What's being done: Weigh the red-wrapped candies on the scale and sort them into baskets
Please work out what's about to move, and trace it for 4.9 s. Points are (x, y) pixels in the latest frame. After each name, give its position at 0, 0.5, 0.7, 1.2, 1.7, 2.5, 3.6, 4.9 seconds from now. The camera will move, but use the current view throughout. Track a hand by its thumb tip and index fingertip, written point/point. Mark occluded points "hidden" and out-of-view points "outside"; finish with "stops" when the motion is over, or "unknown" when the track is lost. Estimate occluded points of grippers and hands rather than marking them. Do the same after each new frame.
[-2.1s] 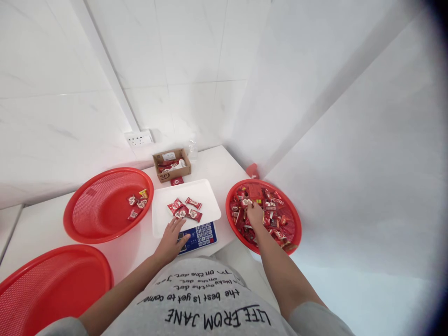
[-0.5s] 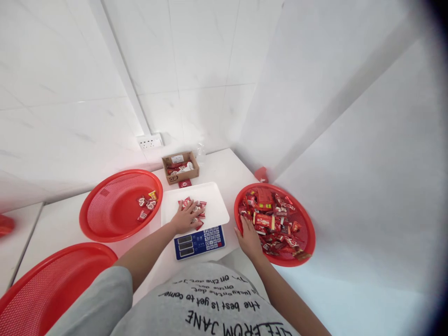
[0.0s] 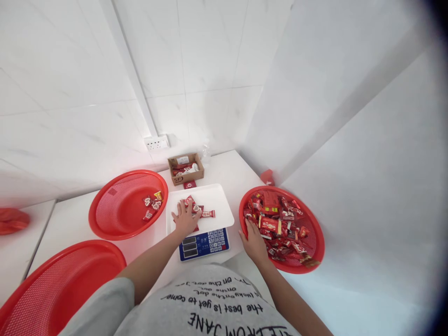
red plastic basket: (129, 204) (129, 204) (129, 204) (129, 204) (129, 205) (116, 198) stops
red plastic basket: (59, 294) (59, 294) (59, 294) (59, 294) (59, 294) (56, 304) (95, 289) (95, 289)
red candy with white emblem: hidden hidden hidden (180, 214) (179, 214) (179, 214) (171, 212) (140, 265)
left hand: (199, 211)/(190, 201) (205, 218)/(203, 203) (204, 220)/(203, 201) (205, 222)/(207, 208) (162, 215)/(159, 205) (128, 231)/(110, 224) (168, 218)/(174, 209) (155, 245)/(157, 237)

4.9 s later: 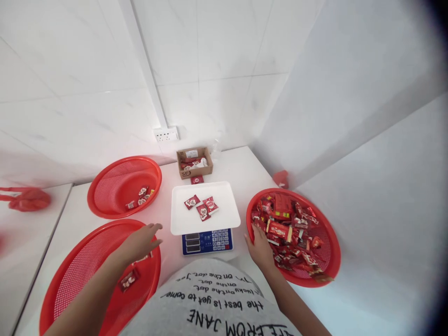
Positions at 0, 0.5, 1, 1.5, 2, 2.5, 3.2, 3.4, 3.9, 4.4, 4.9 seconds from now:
red plastic basket: (125, 188) (125, 188) (125, 188) (125, 188) (125, 188) (125, 188) (131, 187) (137, 194) (136, 199) (128, 193) (129, 198)
red plastic basket: (100, 282) (100, 282) (100, 282) (100, 282) (100, 282) (100, 282) (60, 278) (79, 253) stops
red candy with white emblem: (211, 204) (211, 204) (211, 204) (213, 206) (197, 207) (141, 243) hidden hidden hidden hidden hidden
red candy with white emblem: (203, 212) (203, 212) (204, 213) (188, 225) (168, 239) (145, 256) hidden hidden hidden hidden hidden
left hand: (159, 238)/(161, 230) (191, 204)/(197, 198) (200, 217)/(205, 211) (208, 213)/(215, 200) (195, 213)/(197, 209) (138, 244)/(139, 227) (124, 224)/(132, 210) (113, 222)/(121, 215) (147, 227)/(150, 220) (128, 221)/(131, 215) (148, 220)/(149, 214)

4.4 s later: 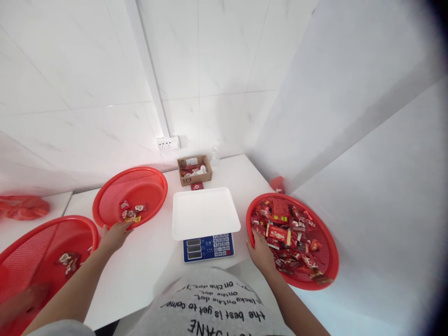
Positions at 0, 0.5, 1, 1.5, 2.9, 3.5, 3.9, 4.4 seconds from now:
large white and red snack packet: hidden hidden hidden (288, 235) (238, 214) (206, 215) (199, 215) (196, 219)
left hand: (129, 227)/(133, 221) (150, 226)/(150, 220) (208, 240)/(210, 232) (228, 246)/(231, 243) (229, 216)/(228, 218) (200, 220)/(200, 219) (196, 221)/(192, 216) (192, 230)/(187, 217)
right hand: (249, 240)/(252, 230) (248, 238)/(250, 229) (259, 243)/(259, 224) (281, 234)/(278, 229) (269, 236)/(264, 234) (269, 237)/(264, 229) (287, 241)/(289, 236) (234, 228)/(237, 225)

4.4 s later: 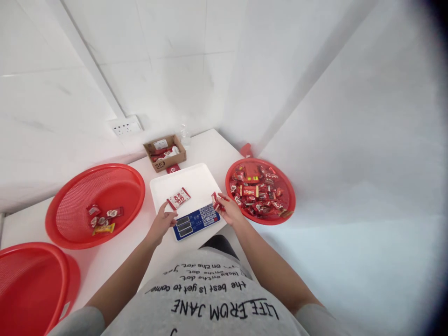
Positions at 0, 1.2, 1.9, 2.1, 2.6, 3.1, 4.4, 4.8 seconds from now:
oblong red candy: (216, 200) (191, 192) (194, 200) stops
red candy with white emblem: hidden hidden hidden (237, 200) (224, 193) (208, 186) (181, 180) (181, 180)
dark red candy: hidden hidden hidden hidden hidden hidden (244, 200) (213, 184)
left hand: (177, 211)/(169, 201) (204, 208)/(205, 192) (200, 215)/(200, 208) (197, 219)/(199, 213) (195, 219)/(197, 215) (192, 221)/(196, 217) (193, 201)/(191, 189) (190, 211)/(189, 198)
right hand: (216, 197)/(219, 194) (212, 187)/(215, 177) (237, 204)/(238, 199) (236, 202)/(237, 200) unknown

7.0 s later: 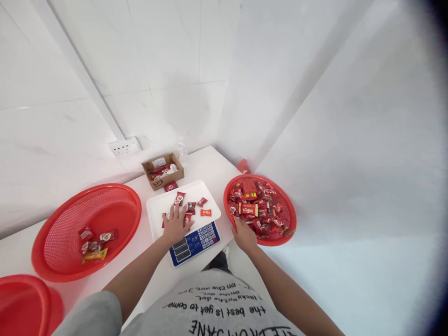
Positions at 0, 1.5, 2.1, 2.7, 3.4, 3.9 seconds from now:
large white and red snack packet: (167, 219) (172, 205) (172, 205) (172, 205) (174, 200) (170, 206)
small orange candy: (206, 213) (204, 213) (185, 230) stops
small red candy: (202, 202) (204, 201) (196, 219) stops
red candy with white emblem: (179, 198) (189, 196) (187, 196) (192, 197) (192, 206) (192, 206)
left hand: (191, 220)/(185, 205) (208, 215)/(206, 202) (190, 223)/(190, 208) (204, 210)/(198, 197) (177, 206)/(180, 198) (165, 221)/(166, 214)

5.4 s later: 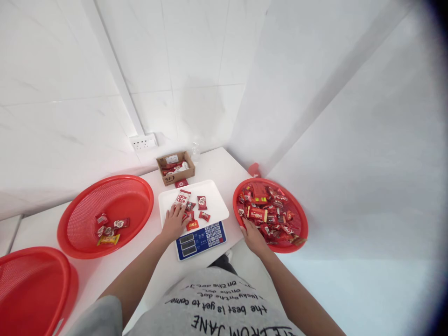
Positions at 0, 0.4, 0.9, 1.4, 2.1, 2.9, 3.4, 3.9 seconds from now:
red plastic basket: (29, 295) (29, 295) (29, 295) (29, 295) (29, 295) (102, 240) (112, 231) (115, 230)
small orange candy: (193, 225) (193, 225) (184, 221) (183, 221) (145, 227) (134, 224) stops
left hand: (189, 217)/(186, 205) (196, 222)/(191, 207) (185, 222)/(187, 219) (184, 220)/(185, 218) (146, 227)/(150, 222) unknown

